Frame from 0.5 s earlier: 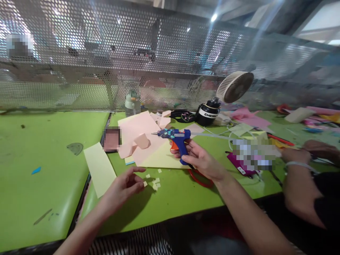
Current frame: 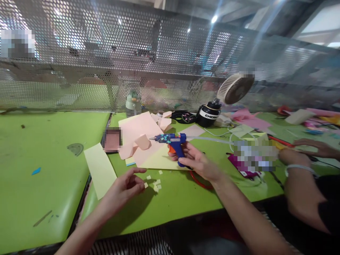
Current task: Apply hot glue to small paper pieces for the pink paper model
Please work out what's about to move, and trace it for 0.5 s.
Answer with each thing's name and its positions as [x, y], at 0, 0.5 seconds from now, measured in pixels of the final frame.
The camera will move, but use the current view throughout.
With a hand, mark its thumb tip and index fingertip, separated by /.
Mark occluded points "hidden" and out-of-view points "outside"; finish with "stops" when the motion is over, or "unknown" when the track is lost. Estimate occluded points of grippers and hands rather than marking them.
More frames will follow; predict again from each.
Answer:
blue hot glue gun: [175, 142] [149, 157]
small pale yellow paper piece: [146, 186] [150, 180]
left hand: [145, 183]/[146, 172] [151, 180]/[146, 162]
right hand: [177, 158]/[172, 142] [157, 177]/[150, 145]

